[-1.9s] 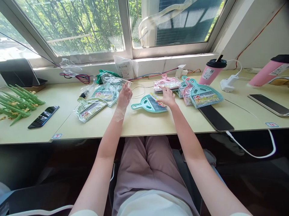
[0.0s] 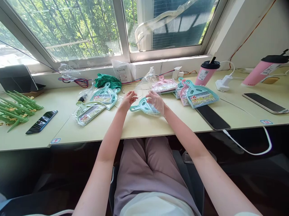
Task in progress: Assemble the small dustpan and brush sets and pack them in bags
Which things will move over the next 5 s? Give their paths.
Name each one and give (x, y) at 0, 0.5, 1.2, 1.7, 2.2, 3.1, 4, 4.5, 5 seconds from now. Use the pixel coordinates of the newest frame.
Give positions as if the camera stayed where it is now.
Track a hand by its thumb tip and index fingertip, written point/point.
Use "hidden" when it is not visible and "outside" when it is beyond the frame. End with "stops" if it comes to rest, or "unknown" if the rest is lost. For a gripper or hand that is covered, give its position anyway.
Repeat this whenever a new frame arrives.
teal dustpan and brush set: (147, 107) (147, 107) (147, 107) (149, 106) (149, 106) (150, 99) (151, 99) (148, 99) (148, 98)
clear plastic bag: (147, 85) (132, 76) (123, 94) (122, 94) (122, 94) (121, 95) (127, 90) (129, 89) (131, 84)
left hand: (137, 90)/(134, 94) (126, 83)/(132, 82) (121, 95)/(114, 95) (147, 106)/(144, 101) (146, 106)/(144, 100) (127, 97)/(122, 92) (126, 99)/(129, 95) (127, 94)/(129, 94) (129, 90)/(130, 92)
right hand: (146, 91)/(150, 93) (146, 78)/(146, 81) (158, 101)/(159, 100) (155, 104)/(162, 103) (156, 105)/(163, 104) (158, 101)/(159, 98) (158, 101)/(158, 98) (157, 101)/(156, 99) (154, 101)/(156, 98)

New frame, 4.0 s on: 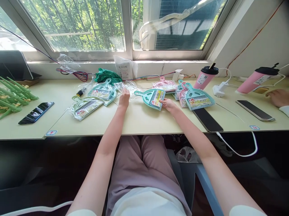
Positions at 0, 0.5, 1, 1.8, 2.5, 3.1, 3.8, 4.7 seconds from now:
teal dustpan and brush set: (152, 98) (149, 97) (149, 97) (157, 88) (160, 86) (157, 88) (163, 87) (162, 86)
colorful label card: (159, 98) (157, 98) (156, 99) (162, 93) (163, 92) (159, 95) (164, 93) (162, 94)
clear plastic bag: (128, 88) (130, 87) (132, 82) (150, 79) (157, 80) (156, 85) (162, 84) (162, 84)
left hand: (126, 97)/(129, 93) (128, 91)/(130, 91) (130, 88)/(131, 89) (138, 92)/(139, 92) (146, 94)/(137, 85) (152, 97)/(145, 87) (159, 108)/(159, 103) (156, 98)/(151, 91)
right hand: (157, 101)/(158, 98) (156, 101)/(156, 98) (154, 101)/(155, 98) (159, 95)/(161, 92) (160, 94)/(162, 91) (160, 93)/(159, 91) (165, 91)/(166, 88) (163, 91)/(165, 88)

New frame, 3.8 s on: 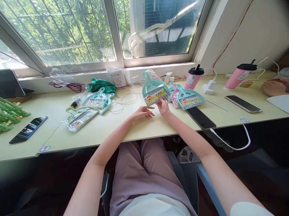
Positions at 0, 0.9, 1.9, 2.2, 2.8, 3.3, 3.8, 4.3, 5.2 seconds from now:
teal dustpan and brush set: (154, 91) (153, 91) (145, 94) (139, 99) (156, 90) (168, 89) (161, 88) stops
colorful label card: (156, 97) (155, 97) (150, 100) (147, 104) (157, 96) (167, 95) (163, 94) stops
clear plastic bag: (154, 88) (153, 89) (145, 93) (139, 97) (156, 90) (168, 89) (161, 89) stops
left hand: (153, 111)/(153, 106) (149, 102)/(144, 95) (151, 90)/(158, 92) unknown
right hand: (157, 94)/(158, 92) (156, 95)/(157, 92) (151, 97)/(154, 92) (148, 101)/(149, 94) (158, 94)/(160, 92) (169, 94)/(171, 93) (164, 94)/(167, 91) (165, 94)/(166, 91) (160, 95)/(165, 90)

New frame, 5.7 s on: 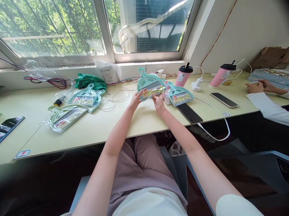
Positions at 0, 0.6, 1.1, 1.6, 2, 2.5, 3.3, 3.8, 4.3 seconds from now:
teal dustpan and brush set: (150, 86) (149, 87) (149, 88) (135, 87) (135, 92) (136, 93) (139, 93) (140, 93) (143, 95)
colorful label card: (152, 92) (151, 93) (152, 93) (137, 91) (137, 96) (138, 97) (140, 97) (142, 98) (143, 100)
clear plastic bag: (150, 86) (149, 87) (149, 88) (135, 88) (135, 93) (136, 93) (139, 93) (140, 93) (143, 95)
left hand: (145, 89)/(145, 91) (149, 96)/(145, 93) (149, 97)/(146, 94) (133, 95)/(132, 92) (130, 98)/(129, 94) (132, 101)/(132, 98) (135, 101)/(135, 96) (137, 102)/(136, 97) (137, 97)/(138, 95)
right hand: (151, 92)/(155, 88) (152, 94)/(154, 90) (153, 94)/(155, 92) (150, 92)/(150, 92) (148, 95)/(148, 95) (146, 93)/(146, 95) (150, 92)/(148, 93) (150, 92)/(150, 89) (148, 95)/(150, 94)

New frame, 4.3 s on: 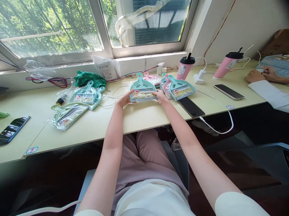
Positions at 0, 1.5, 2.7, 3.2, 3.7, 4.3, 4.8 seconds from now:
teal dustpan and brush set: (143, 90) (141, 86) (148, 81) stops
colorful label card: (143, 95) (142, 89) (148, 83) stops
clear plastic bag: (143, 90) (141, 86) (147, 81) stops
light green dustpan: (70, 115) (70, 115) (72, 116) (100, 106) (131, 94) (121, 94) (124, 94)
green brush with gray bristles: (69, 113) (69, 113) (70, 115) (100, 104) (130, 93) (119, 93) (123, 93)
clear plastic bag: (70, 116) (70, 116) (73, 117) (101, 107) (132, 95) (122, 95) (122, 94)
colorful label card: (71, 118) (71, 118) (75, 118) (103, 109) (133, 100) (124, 96) (128, 97)
left hand: (137, 92)/(138, 91) (135, 87)/(136, 89) (63, 112)/(54, 115) unknown
right hand: (148, 90)/(150, 89) (143, 93)/(144, 94) (142, 87)/(142, 96) (136, 91)/(137, 99) (130, 100)/(128, 100) (131, 100)/(132, 102) (133, 92)/(133, 96)

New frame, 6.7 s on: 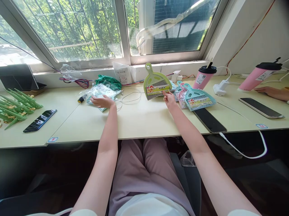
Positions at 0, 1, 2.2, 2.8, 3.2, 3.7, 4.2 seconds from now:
light green dustpan: (157, 84) (136, 100) (134, 104) (133, 101) (135, 96) (149, 100) (150, 100)
green brush with gray bristles: (156, 83) (135, 100) (161, 105) (161, 106) (157, 99) (149, 100) (150, 100)
colorful label card: (158, 90) (151, 110) (151, 110) (151, 110) hidden hidden hidden
left hand: (105, 92)/(103, 88) (129, 91)/(133, 93) (128, 98)/(127, 97) (126, 97)/(126, 96) (130, 89)/(131, 92) (147, 97)/(147, 97) (147, 96)/(146, 96)
right hand: (159, 90)/(166, 92) (158, 97)/(159, 93) (161, 96)/(163, 100) (162, 99)/(164, 100) (158, 90)/(159, 91) (155, 91)/(155, 90) (152, 91)/(153, 91)

